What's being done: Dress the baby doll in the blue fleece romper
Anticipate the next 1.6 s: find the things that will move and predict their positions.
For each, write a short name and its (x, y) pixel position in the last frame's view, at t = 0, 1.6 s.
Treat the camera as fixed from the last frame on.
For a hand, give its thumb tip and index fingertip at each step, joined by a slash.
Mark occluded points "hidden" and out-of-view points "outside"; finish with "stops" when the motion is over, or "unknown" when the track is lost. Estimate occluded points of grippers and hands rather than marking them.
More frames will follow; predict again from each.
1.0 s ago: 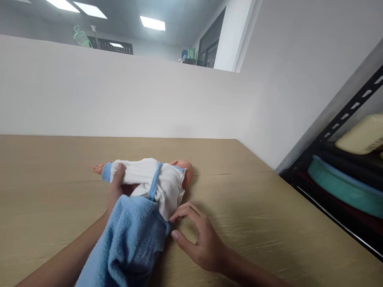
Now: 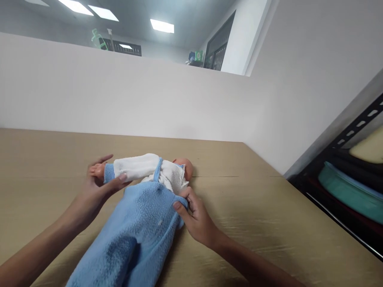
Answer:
baby doll in white clothes: (157, 185) (167, 192)
blue fleece romper: (138, 231) (158, 239)
left hand: (121, 168)/(111, 155) (155, 188)/(154, 194)
right hand: (175, 205)/(181, 207) (183, 203)/(188, 203)

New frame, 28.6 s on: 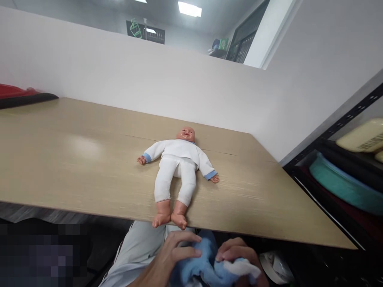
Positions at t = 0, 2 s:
blue fleece romper: (206, 265) (189, 202)
left hand: outside/(201, 256) (169, 183)/(172, 159)
right hand: (244, 269)/(225, 261) (191, 175)/(181, 168)

